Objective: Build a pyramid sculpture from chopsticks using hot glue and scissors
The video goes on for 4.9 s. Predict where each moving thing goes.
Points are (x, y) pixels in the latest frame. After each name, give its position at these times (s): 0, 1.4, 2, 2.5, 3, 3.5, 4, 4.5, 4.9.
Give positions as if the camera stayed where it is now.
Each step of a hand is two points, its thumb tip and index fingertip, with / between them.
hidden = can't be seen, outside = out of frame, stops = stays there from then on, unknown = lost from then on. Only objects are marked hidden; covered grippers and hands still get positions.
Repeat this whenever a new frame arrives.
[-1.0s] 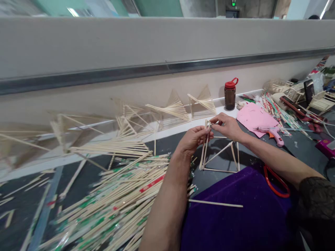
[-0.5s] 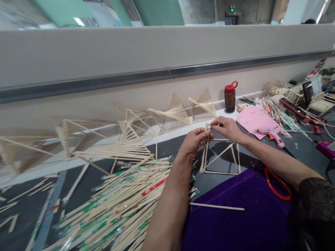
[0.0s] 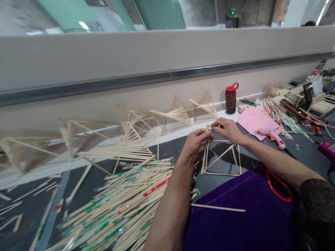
pink hot glue gun: (275, 137) (275, 137) (275, 137) (275, 137) (277, 134) (259, 120) (230, 121) (229, 125) (230, 124)
right hand: (214, 128)/(210, 130) (211, 125)/(211, 127) (229, 124)/(228, 124) (290, 127)/(287, 126) (278, 136)/(282, 142) (257, 121)/(254, 124) (228, 124)/(231, 134) (228, 127)/(233, 138) (230, 127)/(238, 138)

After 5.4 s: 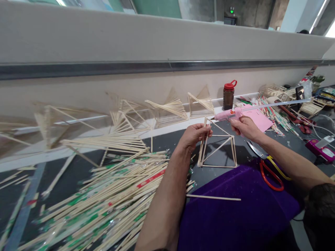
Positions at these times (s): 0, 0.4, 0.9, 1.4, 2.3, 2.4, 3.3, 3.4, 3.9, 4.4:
pink hot glue gun: (232, 115) (268, 108) (268, 131) stops
right hand: (229, 121)/(234, 131) (268, 105)/(258, 113) (266, 128)/(263, 134) (267, 130)/(275, 135) (209, 124)/(205, 125) (209, 123)/(205, 125) (208, 122)/(209, 129) (208, 122)/(209, 129) (207, 121)/(209, 129) (209, 119)/(211, 129)

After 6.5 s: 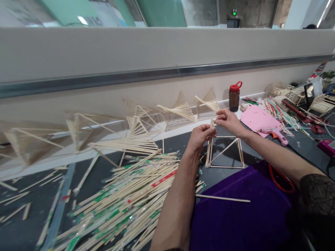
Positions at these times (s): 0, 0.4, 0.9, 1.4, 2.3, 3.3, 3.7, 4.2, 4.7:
bare wooden chopstick: (211, 144) (212, 143) (213, 143) (214, 142) (214, 138) stops
left hand: (218, 128)/(214, 130) (218, 128)/(214, 131) (220, 128)/(215, 130) (219, 135)/(216, 132) (213, 166)/(215, 159) (212, 165)/(214, 159) (212, 166)/(214, 159) (209, 165)/(211, 155) (210, 166)/(213, 160)

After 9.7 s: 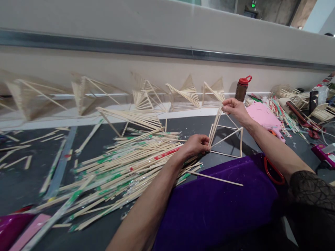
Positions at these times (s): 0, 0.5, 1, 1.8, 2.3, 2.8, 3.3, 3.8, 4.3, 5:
bare wooden chopstick: (216, 178) (216, 178) (216, 178) (216, 178) (216, 178) (216, 178) (216, 178) (216, 178) (216, 178) (221, 173)
left hand: (209, 151)/(210, 146) (210, 151)/(210, 146) (209, 150)/(210, 147) (209, 150)/(210, 146) (211, 150)/(212, 145) (210, 146)/(212, 139) (207, 137)/(209, 135) (193, 115)/(191, 130) (209, 134)/(199, 155) (228, 167)/(223, 178)
right hand: (222, 108)/(223, 105) (222, 108)/(223, 105) (222, 108)/(223, 105) (224, 106)/(225, 105) (232, 111)/(233, 109) (241, 113)/(242, 110) (248, 117)/(250, 117) (263, 129)/(266, 133) (231, 174)/(231, 176) (234, 181)/(233, 177)

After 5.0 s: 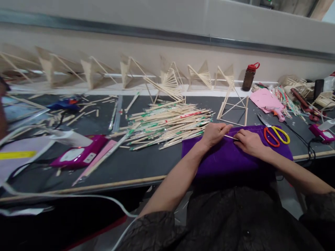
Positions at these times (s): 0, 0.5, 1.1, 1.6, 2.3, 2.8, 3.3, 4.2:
bare wooden chopstick: (225, 135) (227, 124) (221, 118) (224, 119) (248, 121) (238, 115) (226, 124) (206, 114)
left hand: (230, 126)/(226, 135) (229, 130)/(224, 136) (223, 117)/(224, 120) (232, 128)/(234, 131) (238, 137)/(234, 145) (226, 118)/(224, 121) (226, 117)/(225, 121) (203, 104)/(202, 111)
right hand: (235, 140)/(234, 139) (241, 129)/(239, 130) (234, 136)/(234, 136) (233, 136)/(232, 136) (252, 114)/(249, 114) (256, 113)/(257, 115) (234, 124)/(230, 123) (271, 122)/(269, 121)

